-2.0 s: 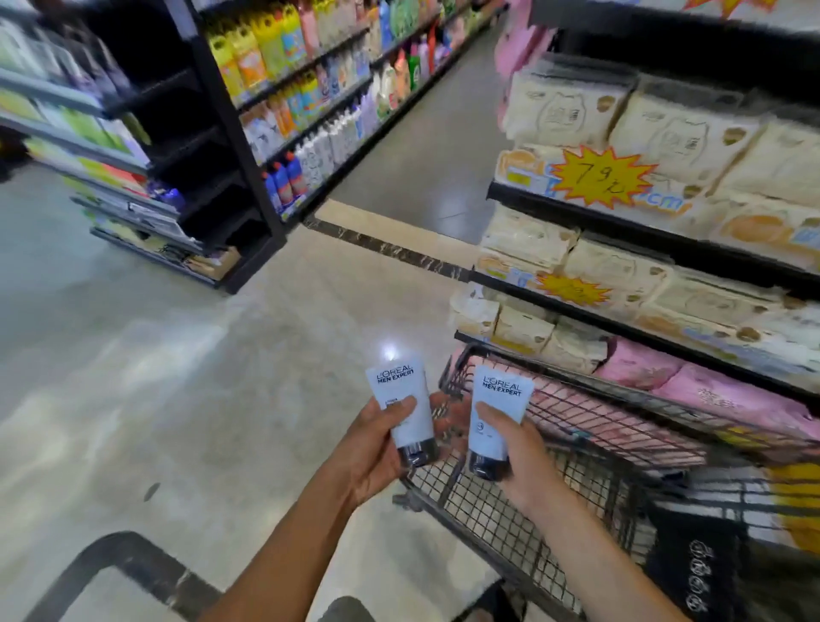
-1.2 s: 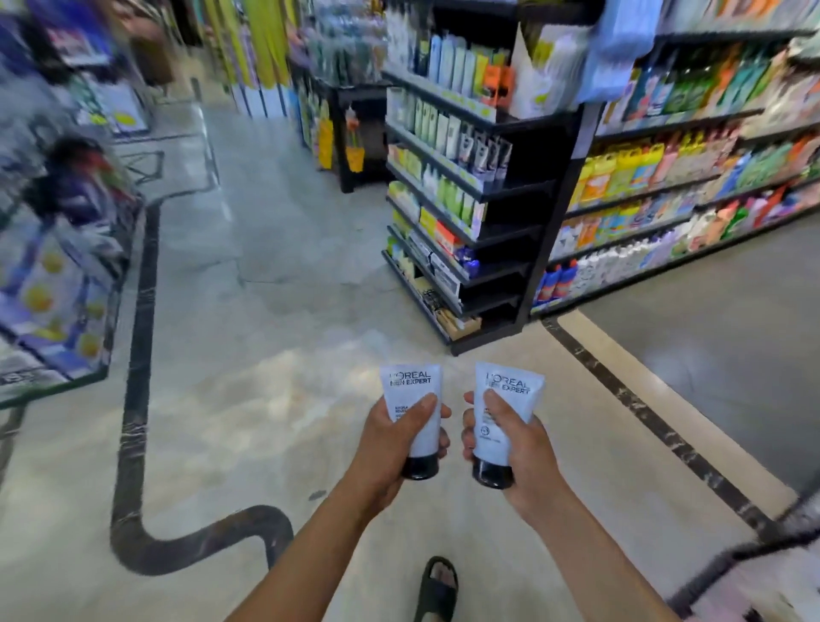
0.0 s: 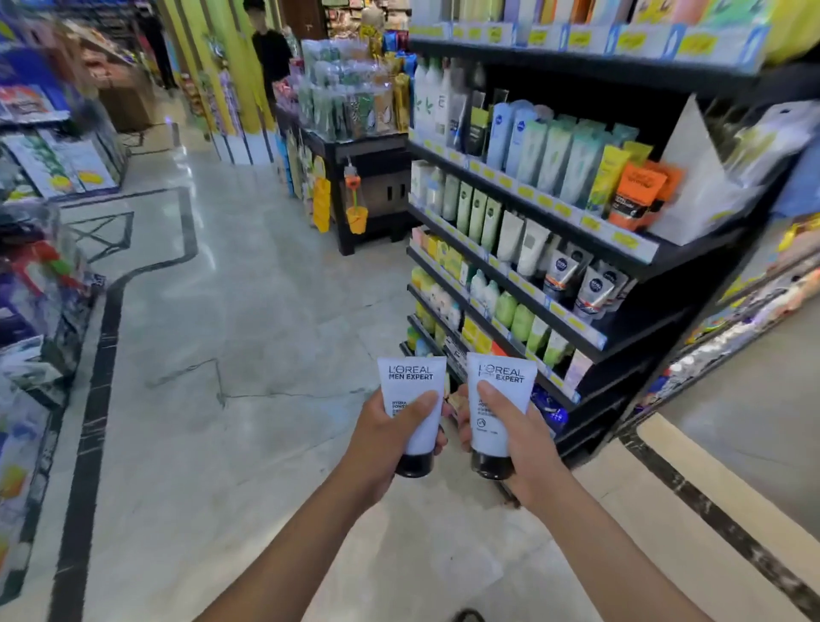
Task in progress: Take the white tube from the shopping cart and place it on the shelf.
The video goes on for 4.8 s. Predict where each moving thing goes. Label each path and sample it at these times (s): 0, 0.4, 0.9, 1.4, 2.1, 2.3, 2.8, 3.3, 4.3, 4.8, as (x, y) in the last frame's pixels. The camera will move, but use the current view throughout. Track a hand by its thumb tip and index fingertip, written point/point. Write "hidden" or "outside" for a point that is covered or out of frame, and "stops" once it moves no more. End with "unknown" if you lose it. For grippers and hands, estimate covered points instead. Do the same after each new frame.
white L'Oreal Men Expert tube: (413, 413) (467, 301) (543, 241) (562, 231) (566, 237) (571, 236) (631, 198) (697, 185) (668, 216) (663, 202)
white L'Oreal Men Expert tube: (497, 413) (535, 294) (610, 227) (701, 190) (683, 209) (686, 187) stops
left hand: (430, 394)/(432, 395) (487, 281)/(483, 286) (561, 224)/(563, 228) (579, 215)/(584, 222) (583, 218)/(584, 231) (588, 218)/(589, 230) (651, 188)/(659, 180) (642, 169)/(663, 152) (636, 167)/(641, 179) (612, 151)/(626, 146)
right hand: (477, 387)/(462, 392) (523, 273)/(512, 284) (598, 226)/(601, 225) (697, 196)/(708, 191) (674, 216)/(705, 210) (687, 202)/(732, 198) (648, 171)/(649, 176) (720, 161)/(723, 167) (685, 194)/(685, 195) (671, 167)/(681, 161)

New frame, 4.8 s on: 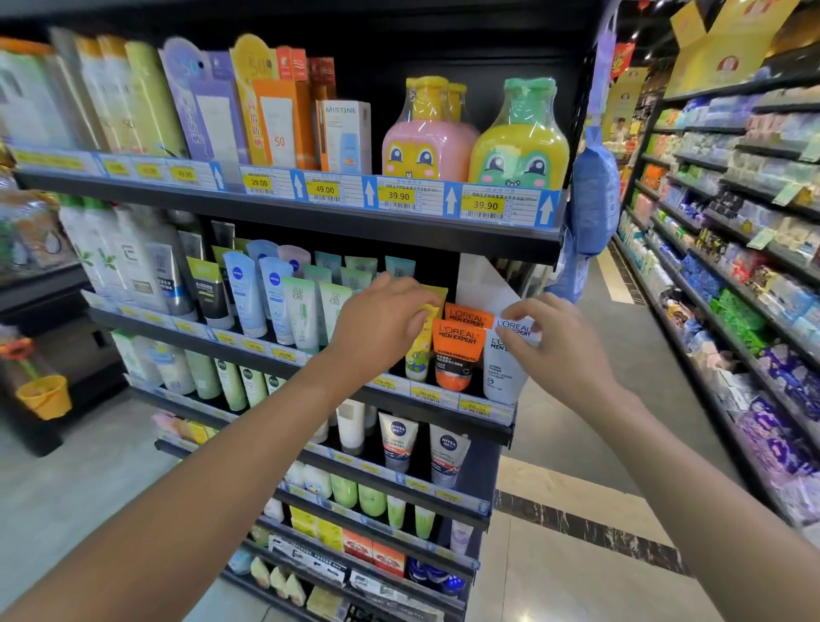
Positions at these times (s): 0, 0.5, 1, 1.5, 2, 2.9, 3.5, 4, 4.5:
left hand: (423, 313)/(435, 303) (419, 314)/(425, 303) (414, 316)/(421, 304) (358, 284)/(372, 268) (331, 285)/(341, 289) (285, 282)/(301, 253) (264, 265)/(282, 257) (259, 261)/(269, 265) (221, 243)/(239, 245)
right hand: (500, 325)/(502, 314) (459, 324)/(460, 325) (462, 333)/(464, 335) (419, 294)/(425, 289) (380, 301)/(384, 314) (333, 286)/(345, 270) (297, 278)/(305, 275) (298, 274)/(306, 279) (259, 261)/(270, 262)

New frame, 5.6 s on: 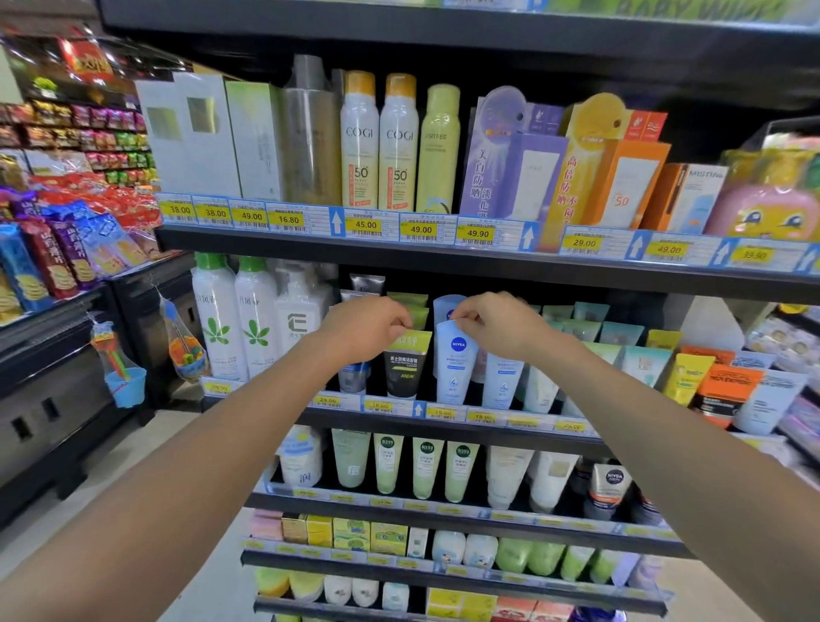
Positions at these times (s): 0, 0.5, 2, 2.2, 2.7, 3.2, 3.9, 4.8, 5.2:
left hand: (401, 322)/(410, 322) (360, 313)/(362, 317) (351, 488)/(326, 459) (360, 485)/(335, 453) (356, 478)/(339, 467) (353, 482)/(336, 463) (411, 509)/(397, 481) (429, 485)/(421, 487) (429, 486)/(420, 486)
right hand: (463, 318)/(454, 323) (412, 325)/(415, 341) (375, 498)/(405, 477) (374, 483)/(408, 467) (378, 471)/(387, 470) (373, 483)/(381, 478) (451, 491)/(480, 479) (450, 487)/(456, 488) (452, 489)/(458, 493)

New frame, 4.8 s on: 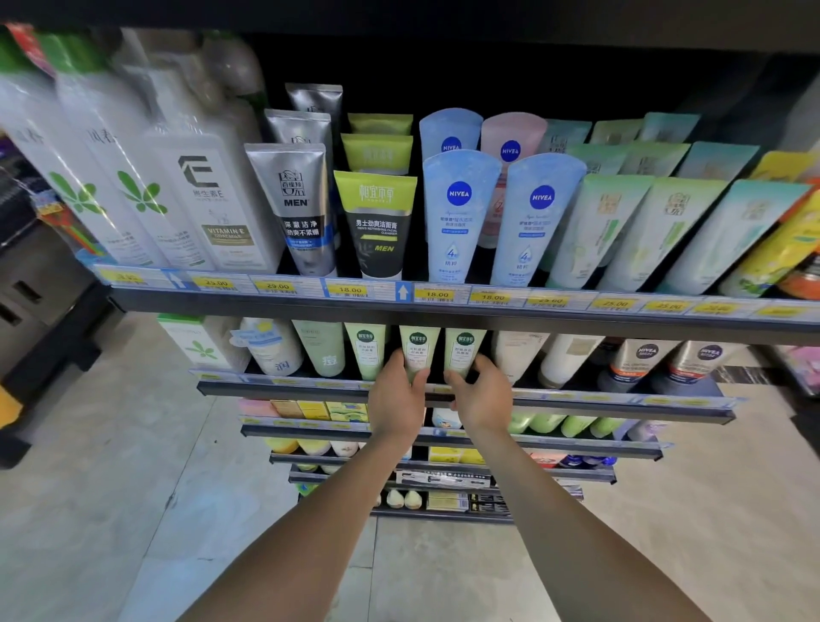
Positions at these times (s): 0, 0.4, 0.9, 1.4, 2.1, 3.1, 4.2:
left hand: (424, 368)/(415, 370) (424, 369)/(413, 369) (420, 389)/(394, 360) (484, 406)/(468, 371) (530, 368)/(504, 361) (529, 388)/(499, 364) (661, 428)/(628, 372)
right hand: (448, 369)/(455, 370) (450, 371)/(457, 375) (465, 384)/(484, 366) (552, 385)/(587, 371) (555, 373)/(568, 357) (562, 383)/(571, 365) (707, 421)/(733, 389)

